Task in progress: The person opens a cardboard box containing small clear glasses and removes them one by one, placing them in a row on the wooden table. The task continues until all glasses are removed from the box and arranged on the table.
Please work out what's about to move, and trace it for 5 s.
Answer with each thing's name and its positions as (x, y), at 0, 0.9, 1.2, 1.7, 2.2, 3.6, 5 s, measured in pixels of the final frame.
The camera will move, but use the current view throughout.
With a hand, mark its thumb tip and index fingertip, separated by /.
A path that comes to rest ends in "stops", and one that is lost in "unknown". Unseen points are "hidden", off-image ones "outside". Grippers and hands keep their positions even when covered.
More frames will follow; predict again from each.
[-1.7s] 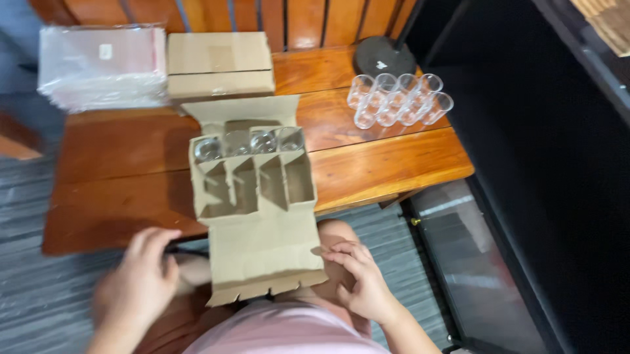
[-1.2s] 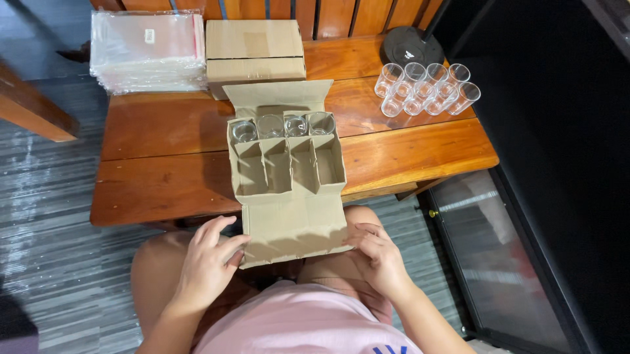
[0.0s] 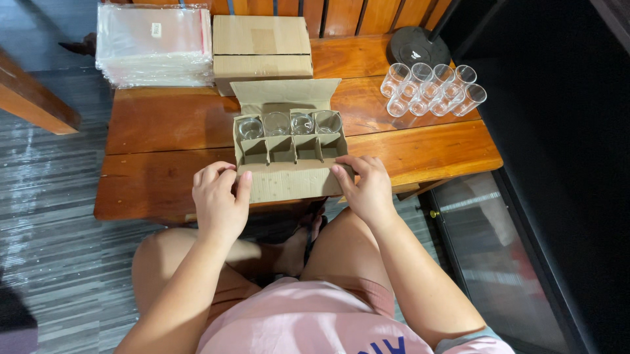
left hand: (249, 174)/(235, 193) (294, 173)/(287, 150) stops
right hand: (334, 168)/(339, 161) (299, 172)/(303, 145) (297, 172)/(300, 150) (298, 172)/(301, 151) (299, 172)/(302, 152) (300, 172)/(302, 152) (338, 137)/(334, 114)

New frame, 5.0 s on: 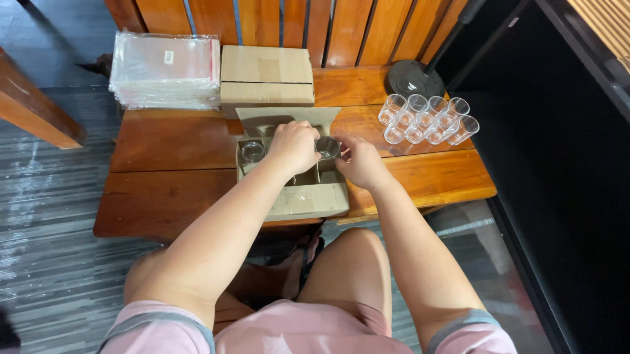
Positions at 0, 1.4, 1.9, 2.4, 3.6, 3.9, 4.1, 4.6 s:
small clear glass: (327, 148) (346, 134) (421, 149) (462, 158) (472, 149) stops
left hand: (317, 157)/(318, 140) (344, 150)/(341, 120) (420, 160)/(411, 137) (468, 170)/(461, 153) (470, 162)/(460, 149) (472, 190)/(465, 173) (448, 203)/(449, 191) (296, 136)/(302, 130)
right hand: (336, 162)/(332, 139) (345, 154)/(358, 125) (415, 165)/(439, 142) (451, 165)/(475, 156) (460, 153)/(486, 147) (477, 169)/(502, 158) (470, 165)/(486, 158) (341, 150)/(346, 141)

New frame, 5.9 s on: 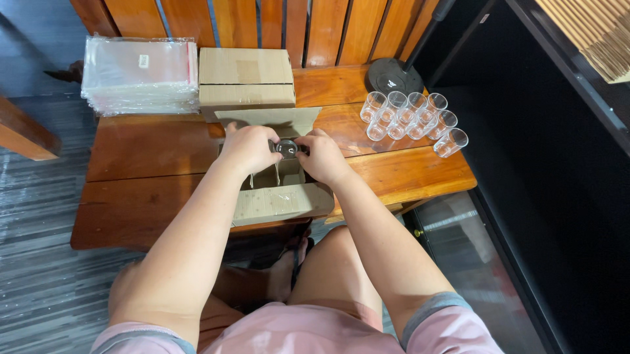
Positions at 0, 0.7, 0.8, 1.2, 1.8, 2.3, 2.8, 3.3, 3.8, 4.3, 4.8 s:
small clear glass: (286, 149) (287, 149) (287, 148) (287, 148) (287, 147) (290, 145) (300, 133) (333, 141) (371, 159) (410, 156) (429, 144)
left hand: (276, 157)/(277, 143) (276, 159)/(279, 141) (279, 160)/(279, 141) (281, 160)/(279, 142) (284, 161)/(280, 138) (285, 156)/(282, 135) (301, 145)/(293, 118) (325, 140)/(301, 121) (367, 151)/(354, 151) (421, 162)/(405, 142) (430, 159)/(420, 138)
right hand: (298, 155)/(297, 143) (297, 157)/(296, 142) (296, 157)/(297, 142) (296, 157)/(297, 141) (295, 156)/(297, 140) (293, 158)/(296, 136) (294, 151)/(306, 122) (325, 156)/(348, 125) (360, 173)/(390, 153) (409, 167)/(434, 156) (424, 152)/(445, 146)

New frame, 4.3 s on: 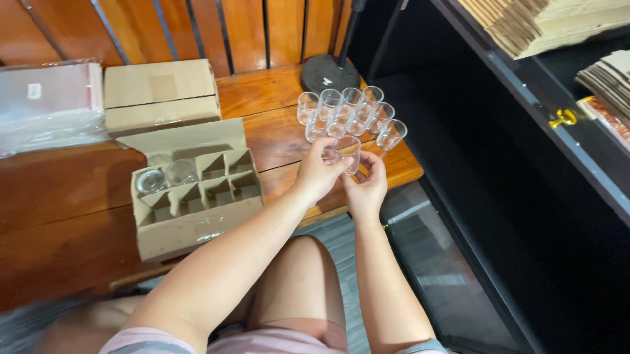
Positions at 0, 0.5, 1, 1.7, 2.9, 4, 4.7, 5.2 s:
small clear glass: (344, 155) (365, 140) (366, 138) stops
left hand: (353, 160)/(337, 141) (368, 154)/(357, 134) (370, 152)/(358, 134) (373, 151)/(359, 133) (149, 204)/(119, 197) (132, 187)/(127, 173) (173, 182)/(171, 161) (171, 185)/(167, 162)
right hand: (342, 168)/(365, 152) (359, 148)/(380, 140) (358, 147)/(377, 140) (361, 145)/(379, 140) (348, 162)/(362, 172) (198, 166)/(189, 147) (198, 175)/(188, 154) (197, 177)/(187, 156)

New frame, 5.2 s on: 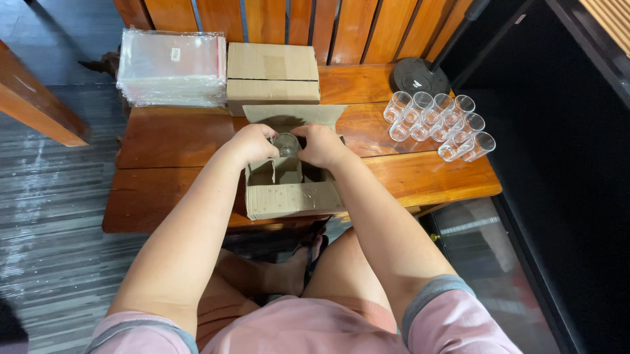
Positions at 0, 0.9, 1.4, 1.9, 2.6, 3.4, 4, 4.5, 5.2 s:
small clear glass: (285, 146) (290, 132) (347, 131) (420, 156) (434, 145) stops
left hand: (279, 157)/(274, 136) (288, 151)/(282, 126) (347, 150)/(342, 116) (420, 169)/(419, 141) (435, 160)/(425, 138) (436, 156)/(425, 135) (441, 175)/(426, 154) (347, 200)/(344, 171) (223, 192)/(196, 191)
right hand: (299, 154)/(292, 133) (293, 149)/(296, 125) (342, 152)/(355, 121) (408, 170)/(435, 146) (428, 159)/(446, 150) (431, 154)/(448, 149) (442, 164)/(449, 159) (441, 167)/(443, 162) (447, 160)/(455, 159)

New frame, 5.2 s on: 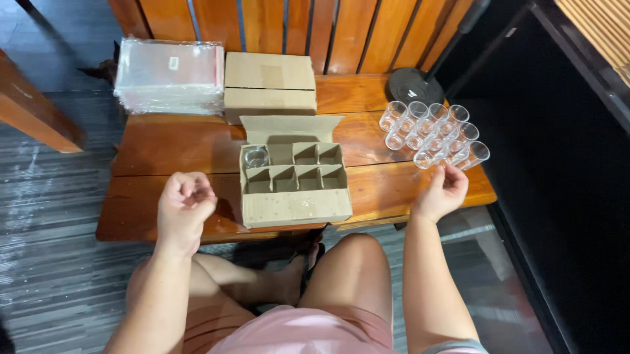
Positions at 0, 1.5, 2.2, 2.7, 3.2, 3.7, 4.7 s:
small clear glass: (256, 156) (255, 158) (255, 156) (254, 153) (265, 130) (339, 140) (409, 151)
left hand: (217, 200)/(189, 198) (247, 173)/(246, 153) (247, 173)/(247, 153) (250, 168)/(245, 146) (259, 145)/(258, 115) (339, 143)/(342, 152) (412, 165)/(399, 148)
right hand: (441, 168)/(449, 168) (266, 165)/(262, 151) (256, 169)/(261, 154) (253, 163)/(261, 146) (260, 143)/(276, 118) (341, 155)/(366, 126) (407, 165)/(423, 158)

